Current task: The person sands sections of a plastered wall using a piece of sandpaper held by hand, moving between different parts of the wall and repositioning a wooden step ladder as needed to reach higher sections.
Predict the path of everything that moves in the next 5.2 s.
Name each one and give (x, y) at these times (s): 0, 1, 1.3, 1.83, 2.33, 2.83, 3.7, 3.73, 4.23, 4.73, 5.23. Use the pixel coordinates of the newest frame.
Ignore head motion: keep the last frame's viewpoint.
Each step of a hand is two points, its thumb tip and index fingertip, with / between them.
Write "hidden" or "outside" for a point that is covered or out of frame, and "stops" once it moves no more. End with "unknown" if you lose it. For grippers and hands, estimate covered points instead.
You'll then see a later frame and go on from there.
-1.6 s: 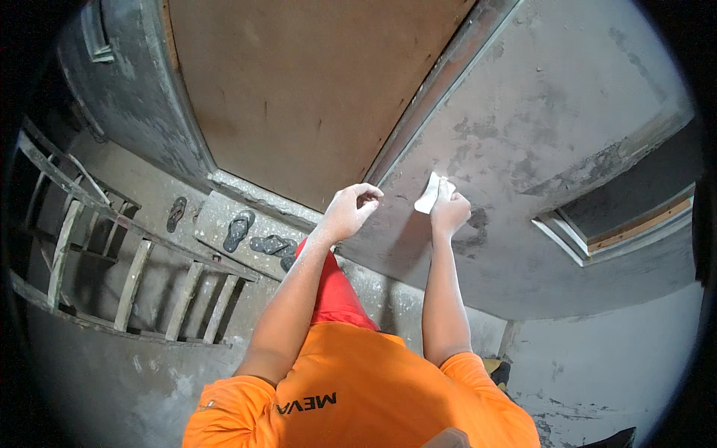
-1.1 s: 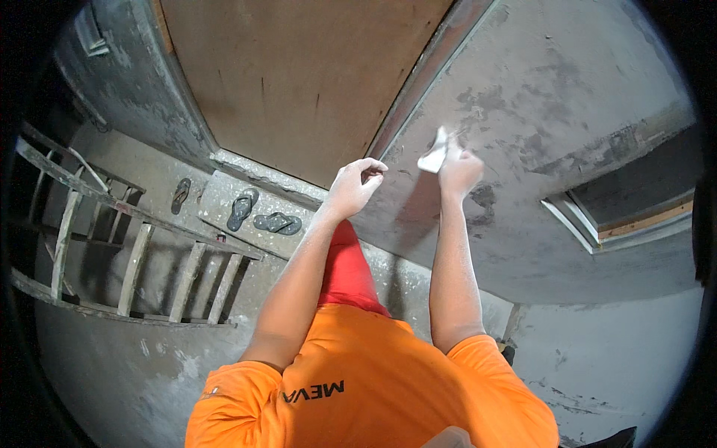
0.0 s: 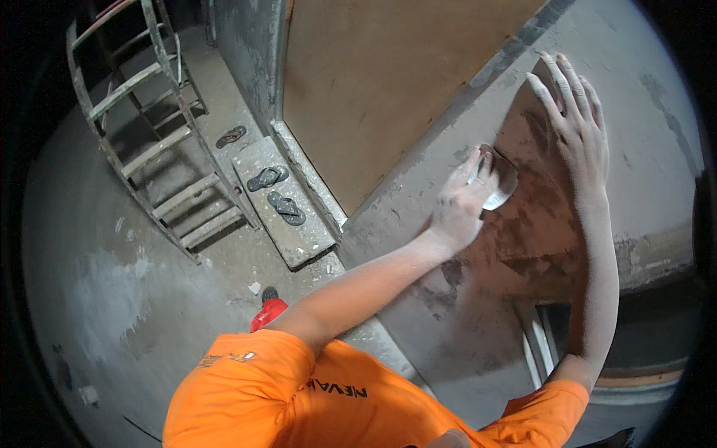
folded piece of sandpaper: (499, 179) (485, 160) (444, 173) (438, 173) (424, 201) (456, 192) (500, 128) (505, 122) (482, 168) (404, 195) (404, 200)
left hand: (478, 197)/(492, 178) (475, 182)/(488, 154) (446, 188)/(449, 163) (445, 186)/(452, 162) (432, 206)/(440, 187) (456, 195)/(466, 176) (487, 153)/(507, 121) (486, 154)/(509, 122) (461, 184)/(472, 157) (424, 201)/(417, 184) (424, 206)/(416, 186)
right hand: (539, 112)/(529, 77) (596, 49)/(598, 17) (537, 50)/(534, 4) (543, 44)/(543, 4) (544, 50)/(521, 18) (554, 38)/outside (543, 36)/outside (543, 36)/outside (560, 39)/(559, 0) (571, 52)/(566, 16) (541, 54)/(531, 22)

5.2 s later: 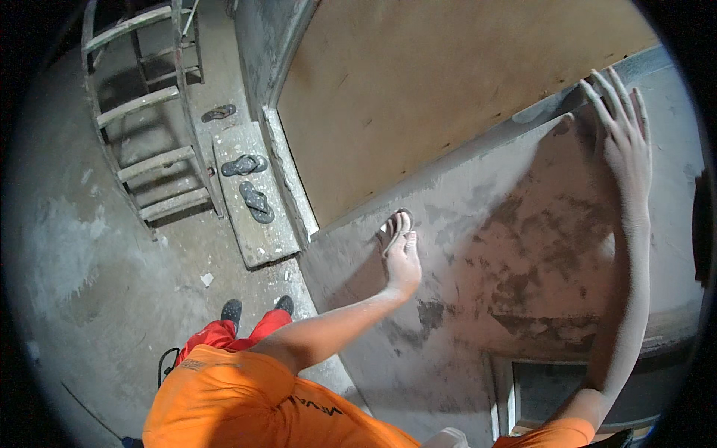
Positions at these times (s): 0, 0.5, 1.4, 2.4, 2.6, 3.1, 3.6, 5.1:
folded piece of sandpaper: (397, 226) (404, 220) (522, 283) (597, 163) (543, 220) (542, 276) (541, 284) (622, 221)
left hand: (417, 238)/(413, 215) (409, 234)/(413, 209) (511, 268)/(537, 278) (581, 167)/(608, 182) (543, 199)/(563, 222) (539, 272)/(539, 255) (534, 250)/(545, 238) (585, 127)/(615, 103)
right hand: (593, 115)/(593, 80) (591, 118)/(579, 89) (550, 303)/(576, 293) (546, 319)/(568, 324) (535, 317)/(562, 326) (511, 284)/(535, 281) (543, 277)/(563, 280) (600, 224)/(618, 217)

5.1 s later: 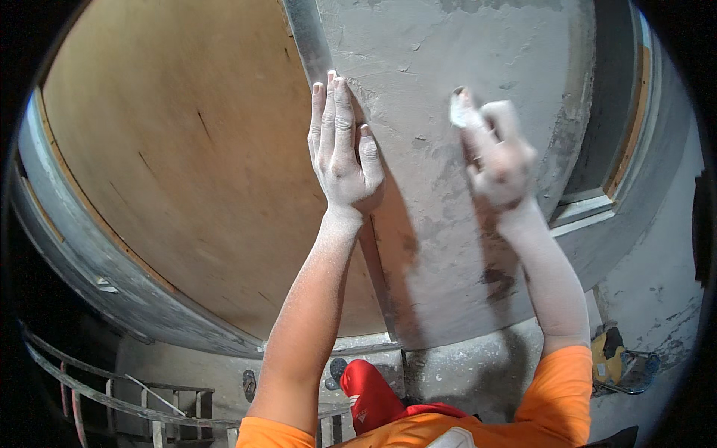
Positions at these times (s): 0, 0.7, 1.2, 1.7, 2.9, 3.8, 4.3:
folded piece of sandpaper: (462, 110) (452, 115) (443, 119) (409, 159) (537, 81) (424, 1) outside
right hand: (459, 140)/(457, 116) (452, 141)/(457, 130) (447, 147)/(452, 135) (430, 173)/(425, 154) (515, 85)/(517, 82) (438, 14)/(426, 8) (457, 5)/outside

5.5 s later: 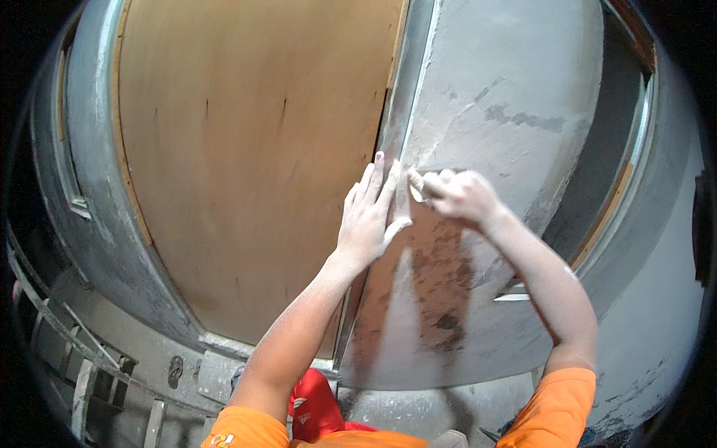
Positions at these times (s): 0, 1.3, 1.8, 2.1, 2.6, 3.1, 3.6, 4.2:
folded piece of sandpaper: (418, 187) (403, 190) (406, 209) (477, 123) (476, 138) (452, 173) (565, 132) (513, 139)
left hand: (408, 222)/(396, 164) (394, 238)/(389, 181) (396, 243)/(385, 185) (397, 248)/(383, 187) (392, 249)/(378, 191) (393, 241)/(376, 191) (471, 125)/(489, 77) (495, 96)/(504, 53)
right hand: (441, 172)/(426, 167) (423, 189)/(412, 173) (427, 198)/(425, 193) (476, 139)/(475, 137) (469, 160)/(469, 148) (453, 189)/(455, 184) (563, 133)/(558, 135) (534, 147)/(528, 135)

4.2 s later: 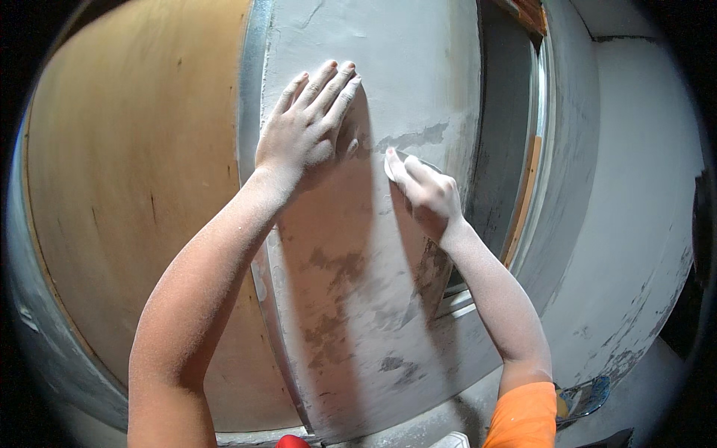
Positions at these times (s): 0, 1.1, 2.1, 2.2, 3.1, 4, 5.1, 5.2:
folded piece of sandpaper: (393, 166) (450, 166) (444, 170) (472, 150) (444, 166) (391, 303) hidden hidden
left hand: (358, 128)/(357, 77) (362, 127)/(369, 86) (359, 129)/(365, 94) (359, 131)/(366, 96) (347, 133)/(361, 98) (345, 161)/(366, 120) (347, 191)/(368, 159) (349, 190)/(371, 159)
right hand: (419, 167)/(410, 156) (449, 173)/(446, 164) (447, 179)/(446, 174) (465, 152)/(465, 148) (444, 179)/(441, 173) (392, 302)/(395, 288) (434, 133)/(436, 135) (437, 141)/(437, 142)

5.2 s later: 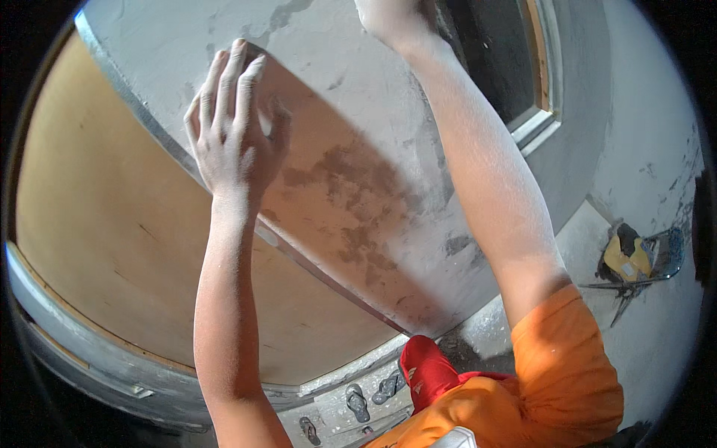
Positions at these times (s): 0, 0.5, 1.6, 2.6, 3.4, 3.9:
folded piece of sandpaper: hidden (389, 134) (356, 13) (440, 225) (424, 358) outside
left hand: (269, 100)/(263, 57) (268, 111)/(257, 70) (265, 109)/(266, 73) (384, 354)/(364, 326) (407, 445)/(373, 441) outside
right hand: outside (393, 147)/(384, 118) (348, 21)/(352, 9) (451, 231)/(433, 217) (425, 363)/(414, 352) outside

